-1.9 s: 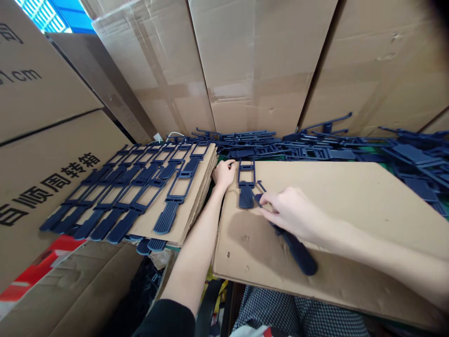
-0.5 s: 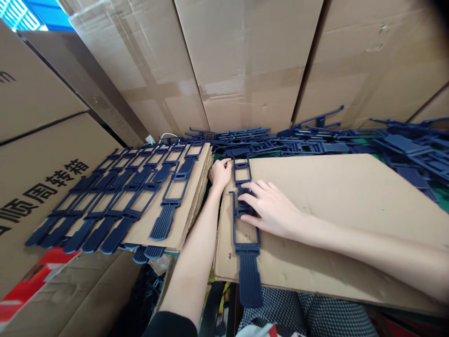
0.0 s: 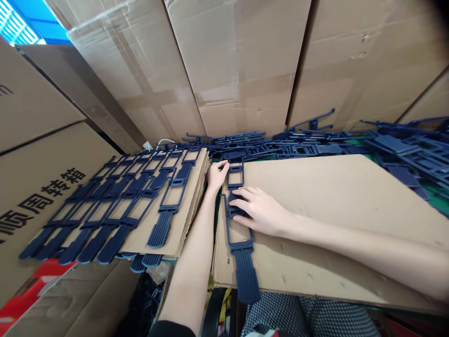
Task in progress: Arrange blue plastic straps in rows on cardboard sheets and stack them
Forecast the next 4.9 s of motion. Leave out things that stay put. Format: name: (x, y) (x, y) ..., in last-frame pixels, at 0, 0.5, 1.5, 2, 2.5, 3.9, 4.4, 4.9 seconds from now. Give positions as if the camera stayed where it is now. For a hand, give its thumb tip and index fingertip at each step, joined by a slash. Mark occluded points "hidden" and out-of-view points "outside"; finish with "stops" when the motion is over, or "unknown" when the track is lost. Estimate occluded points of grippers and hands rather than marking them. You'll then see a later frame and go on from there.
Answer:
blue plastic strap: (241, 242) (241, 242) (230, 242) stops
blue plastic strap: hidden hidden hidden hidden hidden (286, 183) (280, 201) (276, 198)
right hand: (235, 217)/(232, 206) (235, 217)/(236, 209) (281, 157)/(281, 159) (273, 154)/(275, 154) (269, 154)/(269, 149) (268, 149)/(284, 154) (275, 176)/(274, 176) (268, 178)/(265, 174)

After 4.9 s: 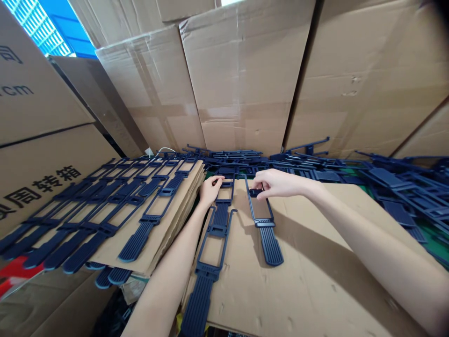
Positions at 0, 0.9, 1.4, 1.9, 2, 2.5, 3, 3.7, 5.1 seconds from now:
blue plastic strap: (264, 221) (258, 207) (250, 202) stops
blue plastic strap: hidden hidden hidden hidden hidden hidden hidden (234, 150) (293, 148)
right hand: (258, 199)/(256, 194) (256, 191)/(253, 192) (254, 185)/(251, 189) (255, 179)/(253, 182) (261, 174)/(258, 176) (254, 166)/(251, 162) (236, 166)/(239, 167) (262, 155)/(262, 161) (312, 173)/(305, 179)

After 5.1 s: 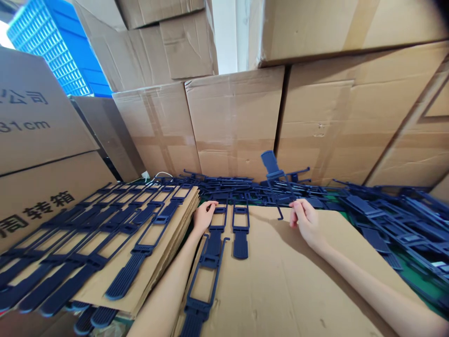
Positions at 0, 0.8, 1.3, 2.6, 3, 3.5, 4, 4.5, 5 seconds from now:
blue plastic strap: (279, 180) (307, 173) (314, 207) (275, 269) (277, 269) (264, 332) (249, 331) (245, 319) (244, 317)
right hand: (295, 202)/(291, 208) (301, 199)/(292, 207) (292, 204)/(291, 200) (280, 223)/(270, 223) (270, 239)/(270, 234) (248, 283)/(246, 269) (240, 284)/(239, 273) (239, 275)/(240, 270) (239, 274)/(240, 268)

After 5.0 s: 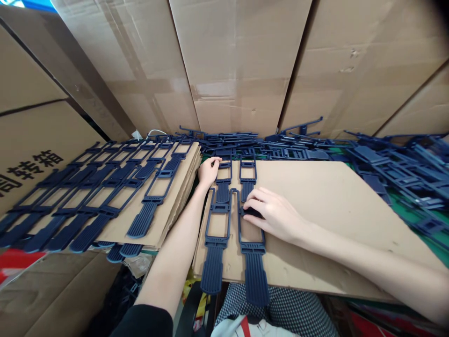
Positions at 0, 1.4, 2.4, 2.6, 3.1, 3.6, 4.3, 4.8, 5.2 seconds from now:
blue plastic strap: (253, 243) (254, 241) (254, 241) (253, 241) (253, 240) (253, 239) (250, 238) (244, 239) (241, 238)
right hand: (247, 214)/(247, 210) (228, 225)/(221, 214) (225, 198)/(223, 194) (242, 206)/(238, 181) (244, 209)/(242, 185) (243, 207)/(238, 188) (245, 209)/(246, 212) (242, 209)/(242, 214) (242, 210)/(242, 213)

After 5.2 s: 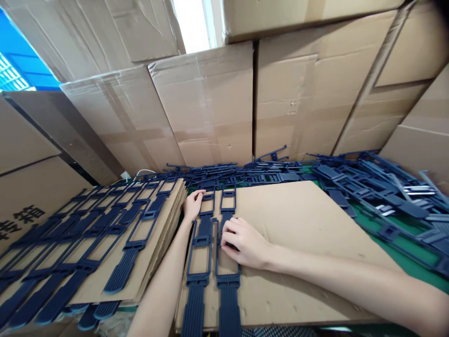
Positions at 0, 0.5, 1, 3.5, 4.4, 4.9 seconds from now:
blue plastic strap: hidden hidden hidden hidden (266, 186) (253, 206)
blue plastic strap: hidden hidden hidden hidden (266, 168) (261, 185)
right hand: (224, 244)/(226, 248) (227, 234)/(228, 234) (279, 164)/(275, 159) unknown

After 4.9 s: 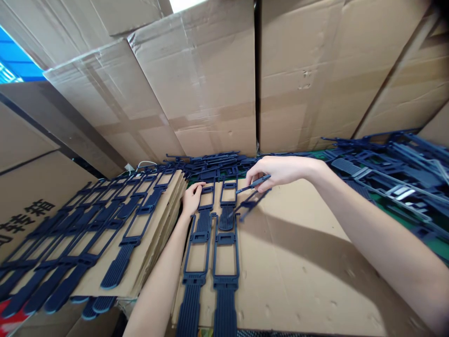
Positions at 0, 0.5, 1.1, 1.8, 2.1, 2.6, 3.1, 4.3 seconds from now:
blue plastic strap: (254, 199) (258, 201) (258, 201) (254, 208) (256, 191) (273, 204) (266, 204) (257, 201)
blue plastic strap: (258, 182) (270, 157) (324, 212) (312, 222) stops
right hand: (260, 192)/(251, 190) (261, 161)/(258, 159) (287, 182)/(298, 181) (267, 207)/(249, 203) (260, 201)/(254, 181) (259, 194)/(263, 187) (268, 189)/(262, 188) (262, 188)/(256, 187)

